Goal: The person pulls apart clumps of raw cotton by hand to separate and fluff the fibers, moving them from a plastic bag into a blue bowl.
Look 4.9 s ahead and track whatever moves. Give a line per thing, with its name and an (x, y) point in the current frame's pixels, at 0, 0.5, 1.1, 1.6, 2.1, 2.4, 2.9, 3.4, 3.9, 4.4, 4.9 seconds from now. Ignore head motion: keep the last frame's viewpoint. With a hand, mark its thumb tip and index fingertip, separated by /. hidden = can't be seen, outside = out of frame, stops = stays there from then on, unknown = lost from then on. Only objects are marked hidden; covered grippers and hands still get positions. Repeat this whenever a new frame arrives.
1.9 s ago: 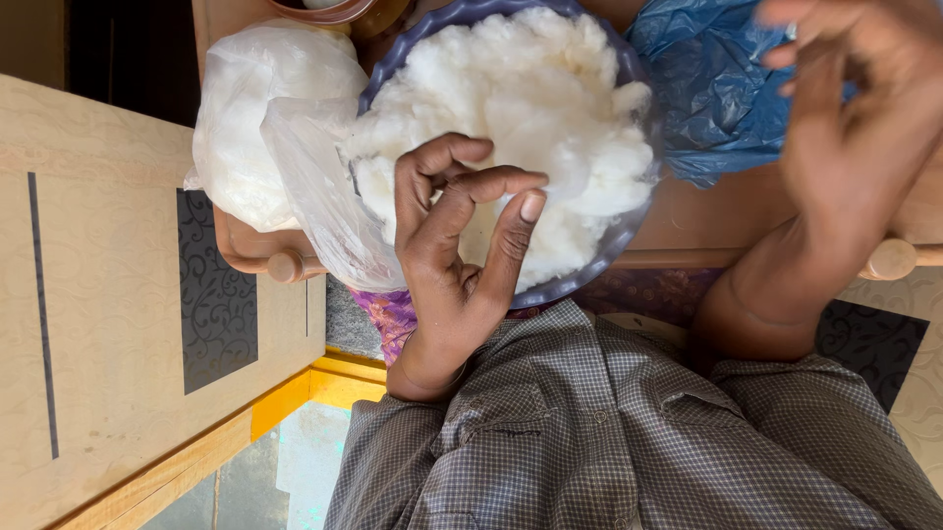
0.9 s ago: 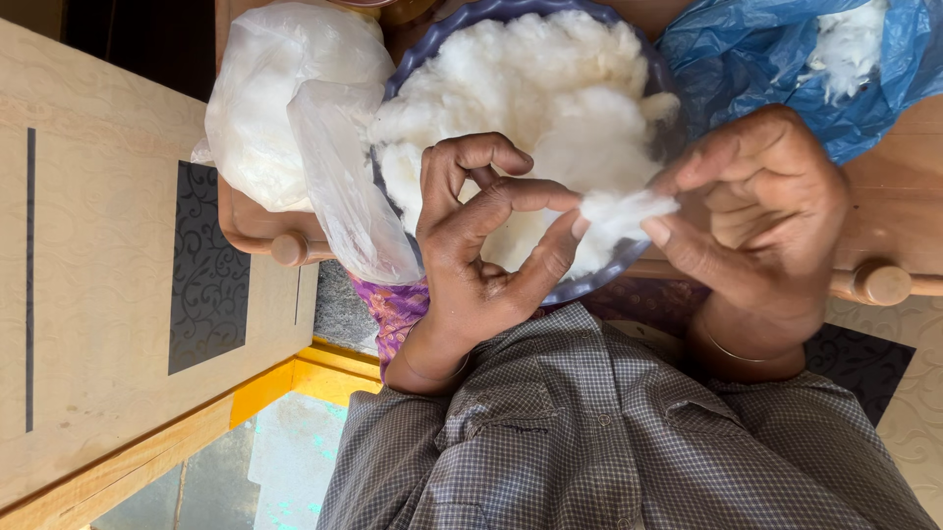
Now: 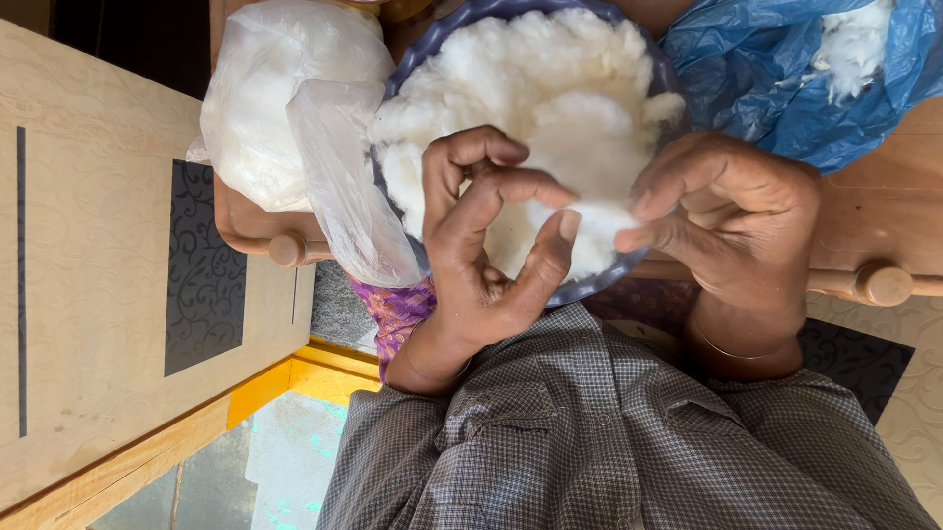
white cotton clump: (589, 169) (591, 178) (555, 166) (604, 159) (616, 155) (662, 136) (578, 105) (571, 98) (569, 92) (545, 98) (538, 121)
left hand: (577, 227)/(561, 188) (595, 236)/(574, 179) (488, 172)/(471, 133) (409, 145)/(408, 131) (529, 163)/(432, 84) (505, 151)/(432, 96) (591, 206)/(567, 184) (565, 180)/(548, 150) (549, 174)/(514, 121) (539, 165)/(451, 92) (561, 186)/(448, 85)
right hand: (630, 226)/(648, 199) (637, 243)/(652, 213) (633, 198)/(669, 104) (759, 156)/(758, 96) (760, 146)/(737, 60) (831, 90)/(754, 38) (897, 47)/outside (599, 180)/(616, 164) (611, 175)/(625, 161) (601, 201)/(610, 191) (592, 207)/(601, 198)

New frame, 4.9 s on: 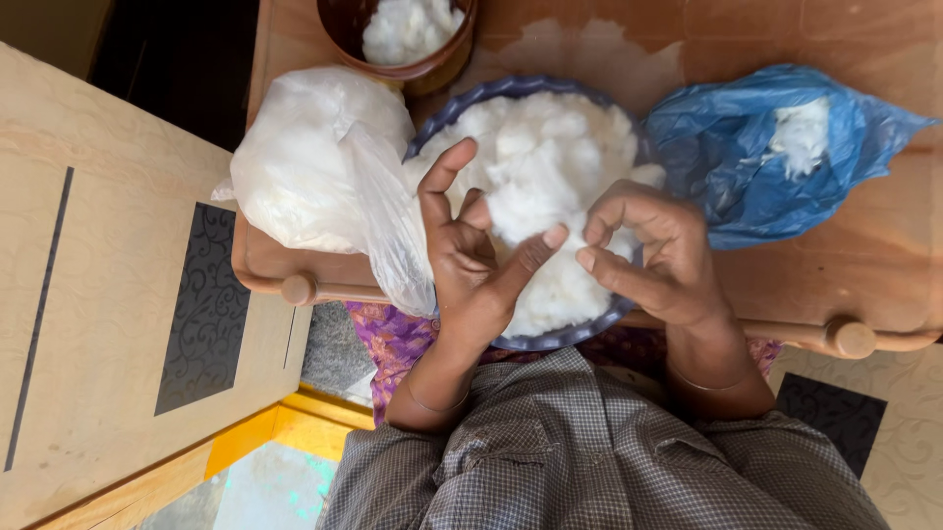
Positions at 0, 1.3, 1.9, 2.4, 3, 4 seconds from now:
white cotton clump: (542, 180) (543, 185) (546, 189) (571, 182) (580, 183) (567, 196)
left hand: (561, 235)/(469, 146) (572, 242)/(497, 148) (565, 236)/(497, 153) (553, 229)/(507, 163) (543, 225)/(483, 165) (574, 236)/(524, 155)
right hand: (586, 255)/(594, 247) (590, 221)/(591, 214) (585, 250)/(577, 209) (596, 234)/(589, 183) (608, 227)/(601, 183) (568, 262)/(563, 218)

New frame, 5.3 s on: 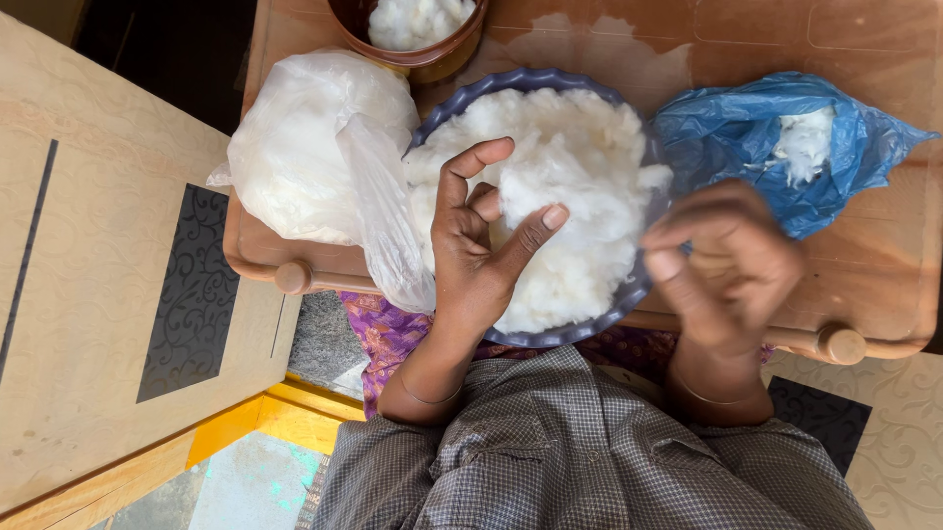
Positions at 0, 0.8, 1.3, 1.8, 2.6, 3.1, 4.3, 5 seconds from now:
white cotton clump: (567, 191) (560, 190) (558, 191) (555, 188) (586, 199) (590, 206) (587, 199) (589, 220)
left hand: (564, 216)/(511, 149) (561, 221)/(503, 155) (559, 224)/(504, 157) (562, 225)/(506, 158) (591, 258)/(582, 246) (583, 246)/(575, 227) (575, 237)/(569, 222) (593, 280)/(605, 206)
right hand: (664, 243)/(663, 239) (717, 243)/(703, 226) (610, 236)/(634, 218) (597, 210)/(619, 199) (676, 169)/(675, 173) (603, 270)/(611, 259) (674, 223)/(643, 204) (610, 251)/(617, 231)

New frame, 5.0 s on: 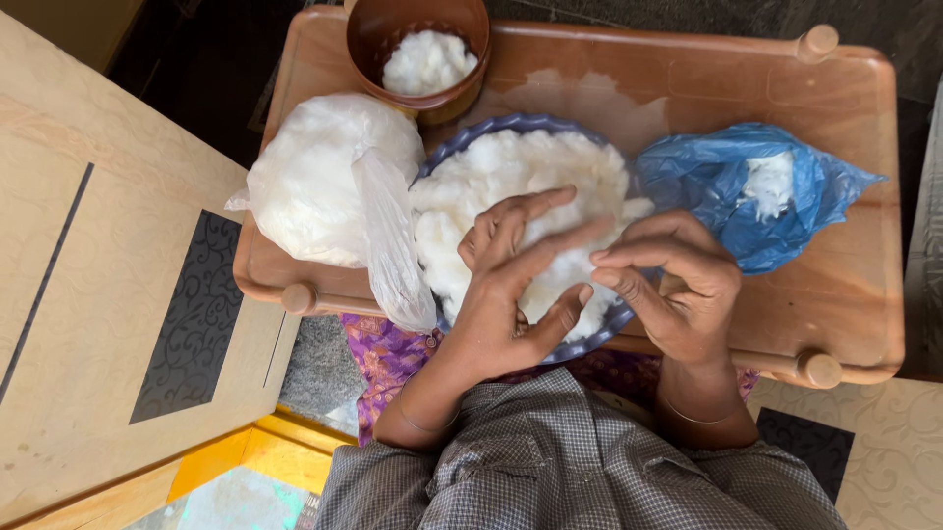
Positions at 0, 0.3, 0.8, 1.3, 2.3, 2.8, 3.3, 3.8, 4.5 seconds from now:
white cotton clump: (582, 243) (591, 245) (591, 245) (592, 239) (590, 264) (600, 250) (577, 233) (608, 228) (587, 249)
small cotton strand: hidden (590, 269) (794, 148) (772, 188) hidden hidden hidden hidden hidden
left hand: (586, 297)/(597, 229) (577, 290)/(593, 277) (571, 277)/(582, 266) (571, 272)/(582, 258) (586, 303)/(594, 266) (597, 329)/(543, 188) (583, 270)/(561, 185) (563, 279)/(534, 185) (583, 271)/(561, 224)
right hand: (601, 272)/(607, 254) (616, 257)/(621, 249) (795, 145)/(770, 192) (770, 203)/(791, 178) (594, 257)/(594, 222) (627, 266)/(712, 240) (644, 264)/(660, 178) (657, 255)/(685, 193) (593, 265)/(600, 222)

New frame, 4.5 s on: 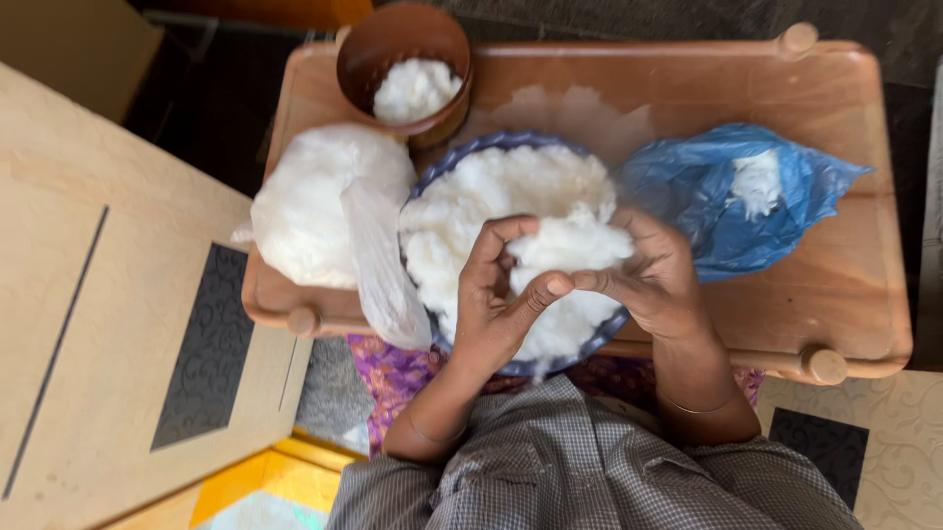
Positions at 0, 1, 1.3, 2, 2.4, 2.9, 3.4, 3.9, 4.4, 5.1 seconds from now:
white cotton clump: (572, 258) (581, 300) (583, 304) (565, 309) (556, 307) (561, 305) (576, 306) (583, 310) (584, 312) (590, 317)
left hand: (567, 279)/(544, 235) (568, 293)/(553, 272) (566, 287)/(551, 269) (577, 315)/(567, 270) (555, 285)/(557, 259) (553, 282)/(553, 269) (560, 285)/(548, 267) (580, 308)/(554, 258) (570, 293)/(551, 279) (572, 291)/(563, 280)
right hand: (581, 273)/(585, 231) (658, 295)/(608, 256) (648, 279)/(612, 267) (613, 322)/(577, 261) (614, 327)/(603, 299) (635, 309)/(598, 272) (643, 280)/(623, 272) (604, 299)/(606, 278) (611, 295)/(610, 273) (621, 294)/(611, 275)

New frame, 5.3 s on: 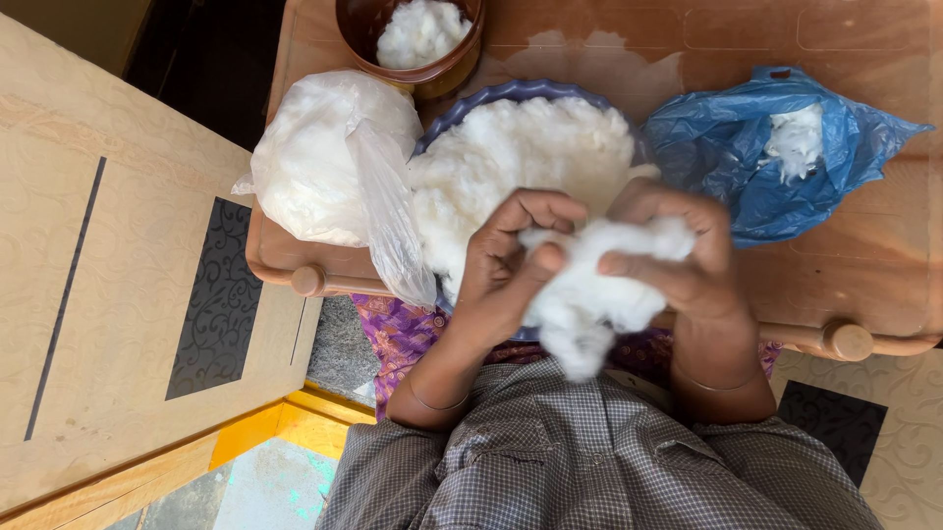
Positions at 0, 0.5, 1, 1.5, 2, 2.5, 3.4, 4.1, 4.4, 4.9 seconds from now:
white cotton clump: (601, 283) (632, 274) (620, 277) (609, 273) (609, 274) (611, 274) (613, 279) (613, 274) (599, 277) (602, 274)
left hand: (572, 255)/(582, 219) (586, 268)/(582, 233) (585, 264)/(572, 246) (584, 269)/(571, 252) (582, 263)/(576, 249) (586, 259)/(573, 248) (587, 268)/(580, 256) (569, 252)/(563, 240) (555, 241)/(554, 230) (557, 239)/(553, 227)
right hand: (600, 262)/(612, 244) (669, 251)/(662, 223) (644, 270)/(640, 227) (610, 308)/(620, 235) (595, 281)/(619, 250) (598, 296)/(621, 254) (618, 295)/(619, 219) (652, 265)/(630, 223) (609, 279)/(621, 258) (615, 279)/(620, 248)

